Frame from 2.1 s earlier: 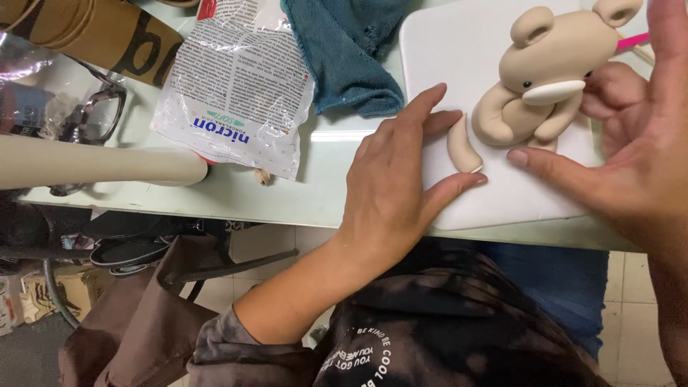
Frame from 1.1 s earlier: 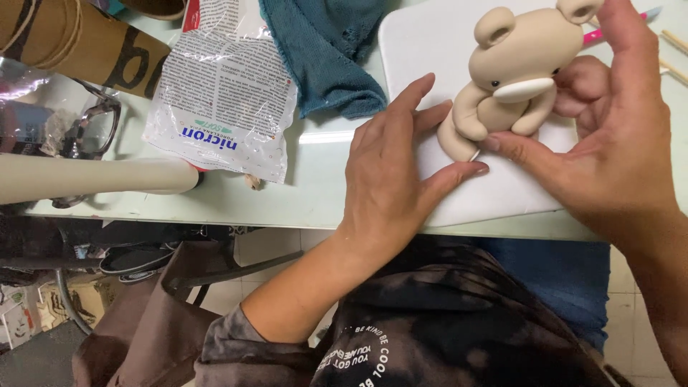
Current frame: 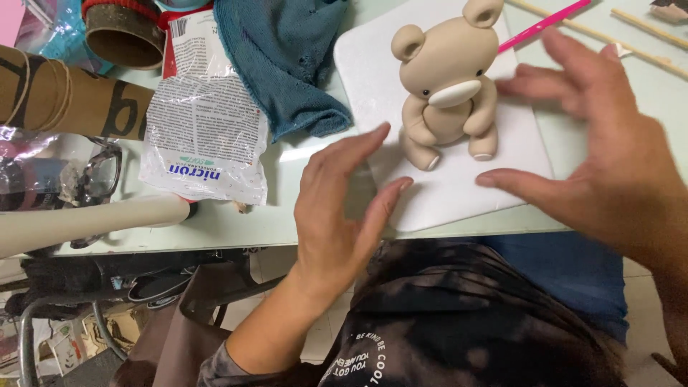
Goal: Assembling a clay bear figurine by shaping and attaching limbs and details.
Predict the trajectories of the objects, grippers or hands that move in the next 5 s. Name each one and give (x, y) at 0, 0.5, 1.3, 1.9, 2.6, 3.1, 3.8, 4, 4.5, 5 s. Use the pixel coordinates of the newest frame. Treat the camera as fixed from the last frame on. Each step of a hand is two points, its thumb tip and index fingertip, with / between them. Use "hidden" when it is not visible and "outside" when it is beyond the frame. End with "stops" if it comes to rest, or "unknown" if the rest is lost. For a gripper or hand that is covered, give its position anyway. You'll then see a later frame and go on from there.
beige clay bear figurine: (448, 82) (448, 82) (448, 82) (448, 82) (448, 82) (452, 73) (450, 79) (447, 83) (449, 88) (451, 99)
beige clay leg with white sole: (483, 143) (529, 127) (493, 241) (520, 245) (499, 138) (488, 139) (485, 146) (485, 146) (479, 151) (474, 157)
left hand: (405, 181)/(376, 135) (466, 249)/(450, 222) (473, 254)/(487, 206) (494, 242)/(509, 227) (342, 157)/(341, 104) (397, 118)/(423, 78) (403, 154)/(421, 85) (425, 196)/(419, 93) (415, 179)/(409, 98) (414, 180)/(406, 103)
right hand: (479, 188)/(546, 45) (526, 169)/(610, 25) (523, 355)/(495, 225) (515, 297)/(577, 189) (492, 174)/(542, 62) (479, 166)/(527, 49) (487, 186)/(532, 46) (483, 186)/(524, 49) (474, 176)/(503, 59) (473, 184)/(500, 58)

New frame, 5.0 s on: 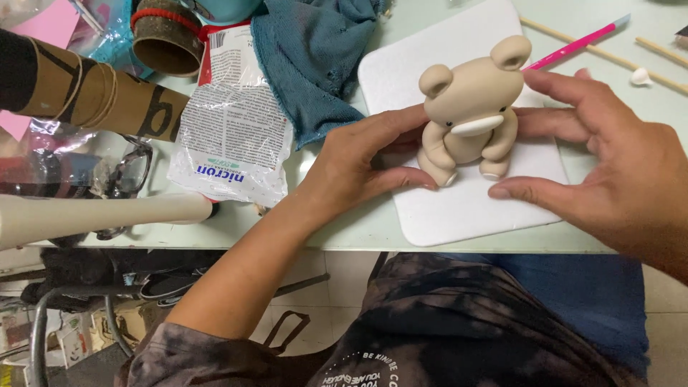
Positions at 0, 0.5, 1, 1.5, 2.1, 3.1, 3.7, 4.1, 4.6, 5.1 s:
beige clay bear figurine: (474, 110) (471, 107) (475, 116) (471, 124) (476, 126) (469, 125) (468, 127) (475, 120) stops
left hand: (433, 187)/(430, 110) (446, 205)/(439, 108) (424, 150)/(441, 112) (432, 146)/(445, 135) (431, 149)/(445, 125) (440, 198)/(435, 120) (445, 196)/(431, 118) (432, 196)/(416, 114) stops
right hand: (493, 193)/(525, 71) (469, 164)/(488, 50) (456, 168)/(498, 46) (476, 189)/(514, 34) (489, 191)/(527, 75) (495, 197)/(514, 79) (498, 195)/(517, 90) (503, 196)/(522, 82) (490, 194)/(513, 90) (488, 194)/(510, 90)

